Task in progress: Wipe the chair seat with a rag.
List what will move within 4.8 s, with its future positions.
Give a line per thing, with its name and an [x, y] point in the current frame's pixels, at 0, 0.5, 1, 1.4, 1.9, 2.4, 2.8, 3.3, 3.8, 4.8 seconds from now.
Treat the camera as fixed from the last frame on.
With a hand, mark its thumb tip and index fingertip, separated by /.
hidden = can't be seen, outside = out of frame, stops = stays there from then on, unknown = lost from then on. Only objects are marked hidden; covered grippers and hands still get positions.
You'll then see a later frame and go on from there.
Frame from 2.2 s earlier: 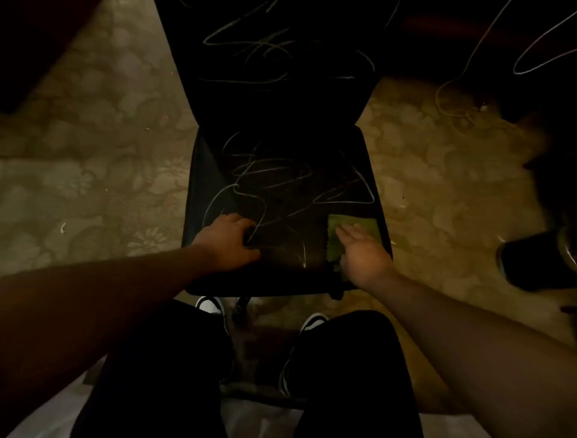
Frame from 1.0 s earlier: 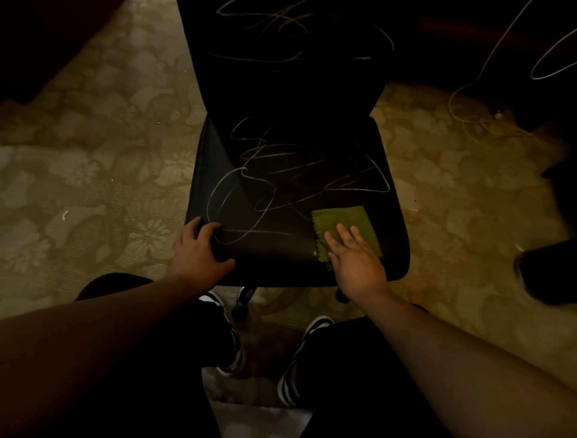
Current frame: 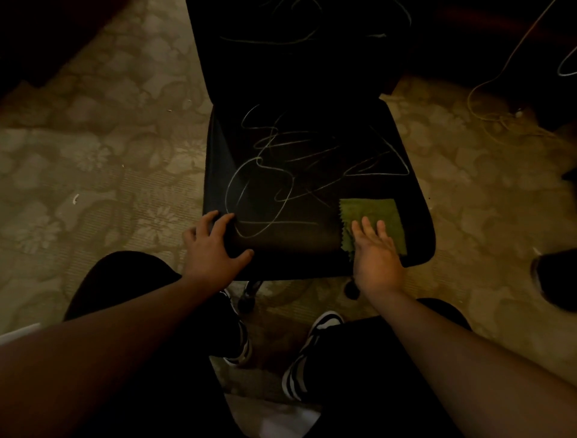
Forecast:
green rag: [372, 225] [301, 234] [352, 222] [288, 241] [338, 227] [313, 237] [322, 230] [352, 217] [306, 227] [350, 198]
black swivel office chair: [307, 134] [300, 133] [292, 131] [290, 132] [281, 135] [280, 135] [272, 138] [267, 141] [264, 144] [257, 145]
left hand: [251, 251]/[231, 214] [253, 253]/[232, 218] [245, 243]/[234, 222] [248, 246]/[240, 226] [240, 241]/[249, 229] [249, 242]/[249, 214] [273, 256]/[265, 225] [267, 237]/[242, 200] [269, 238]/[246, 206] [276, 237]/[246, 203]
right hand: [361, 250]/[358, 219] [301, 264]/[282, 232] [342, 249]/[334, 215] [291, 269]/[269, 245] [329, 252]/[320, 222] [313, 264]/[296, 242] [314, 255]/[300, 230] [344, 235]/[343, 211] [304, 247]/[297, 220] [343, 210]/[345, 187]

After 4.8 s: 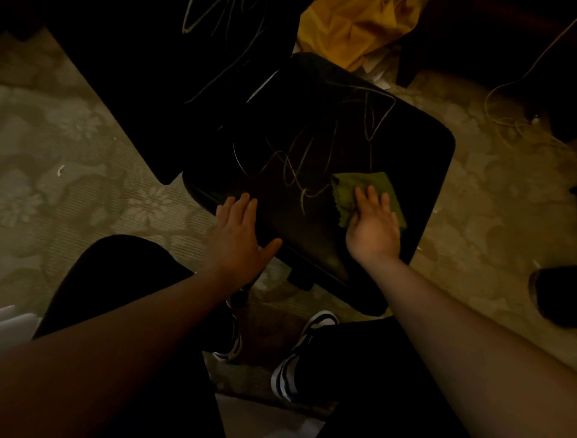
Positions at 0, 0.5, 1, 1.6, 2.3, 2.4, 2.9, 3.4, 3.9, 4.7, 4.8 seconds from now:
green rag: [366, 200] [321, 199] [284, 197] [272, 184] [273, 180] [273, 180] [341, 176] [337, 180] [318, 199] [370, 206] [349, 211]
black swivel office chair: [269, 132] [265, 133] [264, 131] [261, 128] [263, 123] [262, 123] [268, 124] [271, 123] [279, 118] [298, 116] [300, 116]
left hand: [281, 237]/[250, 196] [272, 232]/[238, 189] [267, 224]/[225, 179] [269, 219]/[221, 182] [277, 223]/[237, 187] [277, 223]/[237, 184] [273, 218]/[249, 173] [304, 244]/[266, 192] [295, 240]/[263, 185] [297, 241]/[273, 184] [300, 234]/[285, 188]
right hand: [356, 213]/[361, 187] [318, 224]/[310, 191] [286, 226]/[269, 192] [272, 212]/[254, 182] [274, 206]/[253, 183] [275, 204]/[255, 182] [333, 195]/[328, 169] [338, 200]/[327, 175] [316, 223]/[303, 196] [364, 232]/[355, 202] [344, 237]/[333, 208]

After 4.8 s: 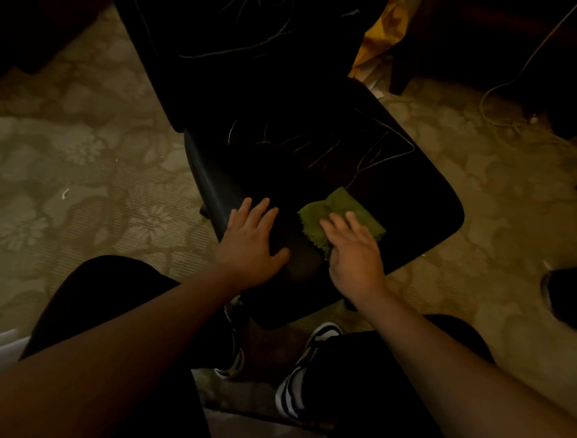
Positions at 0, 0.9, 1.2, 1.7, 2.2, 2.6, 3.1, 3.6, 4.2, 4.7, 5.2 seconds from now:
green rag: [340, 221] [369, 227] [335, 236] [357, 234] [356, 225] [335, 227] [359, 225] [321, 224] [288, 204] [285, 178] [288, 149]
black swivel office chair: [285, 131] [312, 134] [325, 138] [339, 136] [351, 146] [358, 150] [364, 157] [365, 160] [365, 159] [361, 158] [354, 164]
left hand: [291, 246]/[275, 202] [292, 230]/[275, 201] [303, 242]/[290, 213] [283, 229]/[275, 202] [285, 228]/[278, 197] [270, 216]/[269, 188] [299, 236]/[275, 200] [282, 227]/[267, 194] [260, 210]/[251, 177] [256, 205]/[244, 176] [249, 189]/[240, 161]
right hand: [337, 247]/[324, 219] [357, 255]/[356, 226] [331, 268]/[323, 234] [350, 262]/[346, 228] [360, 248]/[348, 218] [332, 255]/[322, 220] [357, 250]/[350, 214] [318, 249]/[307, 214] [287, 227]/[273, 203] [280, 201]/[268, 176] [284, 168]/[273, 142]

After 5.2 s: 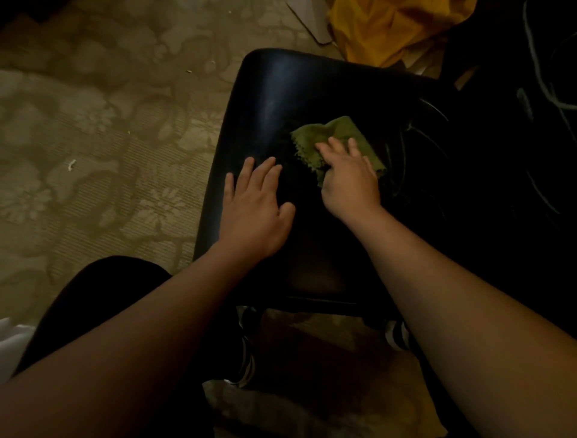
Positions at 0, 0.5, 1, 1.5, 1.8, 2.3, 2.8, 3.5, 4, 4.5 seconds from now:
green rag: [337, 151] [373, 160] [350, 184] [377, 202] [392, 214] [389, 251] [448, 260] [451, 229] [439, 183] [381, 139]
black swivel office chair: [428, 185] [436, 194] [445, 202] [460, 208] [465, 209] [472, 212] [482, 214] [475, 202] [469, 191] [461, 182]
left hand: [287, 200]/[277, 161] [290, 198]/[286, 161] [303, 205]/[295, 167] [325, 219]/[318, 179] [329, 225]/[322, 186] [343, 247]/[340, 209] [344, 246]/[339, 209] [361, 240]/[348, 202] [370, 206]/[355, 161] [367, 201]/[340, 136]
right hand: [330, 175]/[319, 140] [375, 184]/[360, 154] [361, 207]/[337, 180] [375, 230]/[359, 197] [395, 242]/[379, 209] [382, 283]/[372, 242] [432, 292]/[437, 245] [437, 253]/[441, 214] [427, 207]/[430, 169] [386, 164]/[368, 130]

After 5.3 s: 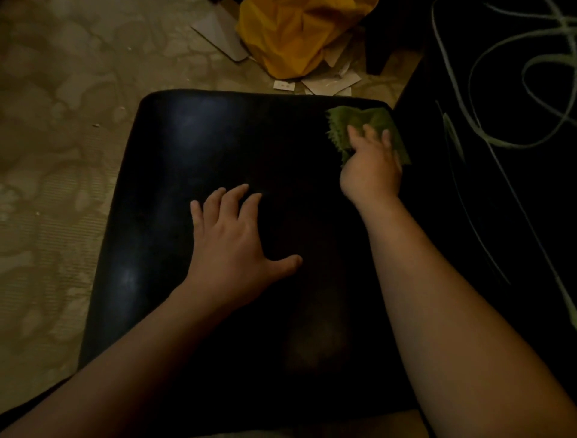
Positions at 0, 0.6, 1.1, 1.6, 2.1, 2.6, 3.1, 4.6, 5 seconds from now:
green rag: [366, 134] [367, 123] [374, 106] [398, 187] [389, 164] [399, 231] [398, 199] [360, 371] [422, 319]
black swivel office chair: [401, 221] [405, 205] [398, 203] [411, 224] [401, 228] [413, 245] [412, 248] [413, 253] [400, 240]
left hand: [302, 255]/[259, 185] [302, 228]/[270, 167] [314, 200]/[282, 152] [330, 193]/[313, 146] [338, 194]/[320, 149] [345, 221]/[327, 167] [338, 225]/[330, 180] [357, 274]/[352, 227] [317, 285]/[315, 233]
right hand: [354, 165]/[352, 123] [353, 150]/[355, 110] [372, 131]/[374, 96] [406, 215]/[404, 176] [398, 199]/[396, 156] [401, 265]/[403, 215] [402, 235]/[399, 189] [346, 429]/[320, 369] [426, 370]/[418, 309]

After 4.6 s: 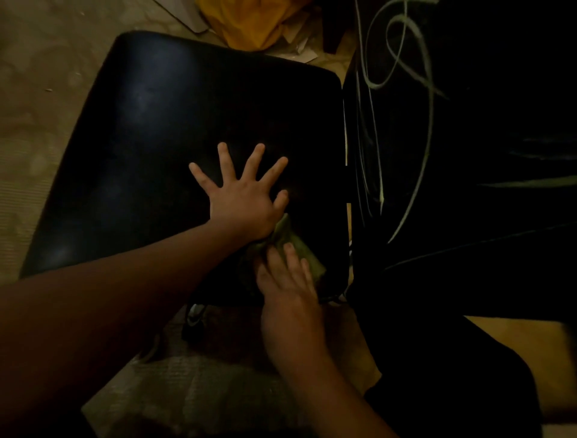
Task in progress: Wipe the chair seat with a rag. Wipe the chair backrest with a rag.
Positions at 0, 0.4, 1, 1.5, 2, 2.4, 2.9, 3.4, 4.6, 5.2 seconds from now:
green rag: [285, 257] [338, 226] [245, 254] [326, 205] [248, 227] [305, 198] [185, 132] hidden hidden hidden
black swivel office chair: [329, 172] [316, 158] [307, 149] [268, 131] [226, 109] [164, 71] outside hidden hidden hidden
left hand: [286, 190]/[283, 154] [252, 197]/[251, 157] [204, 196]/[212, 172] [180, 208]/[182, 178] [161, 220]/[166, 185] [94, 179]/[93, 139] outside unknown
right hand: [272, 296]/[255, 260] [342, 266]/[335, 217] [253, 282]/[232, 241] [333, 244]/[313, 199] [260, 256]/[232, 214] [317, 233]/[290, 190] [225, 155]/[190, 117] unknown

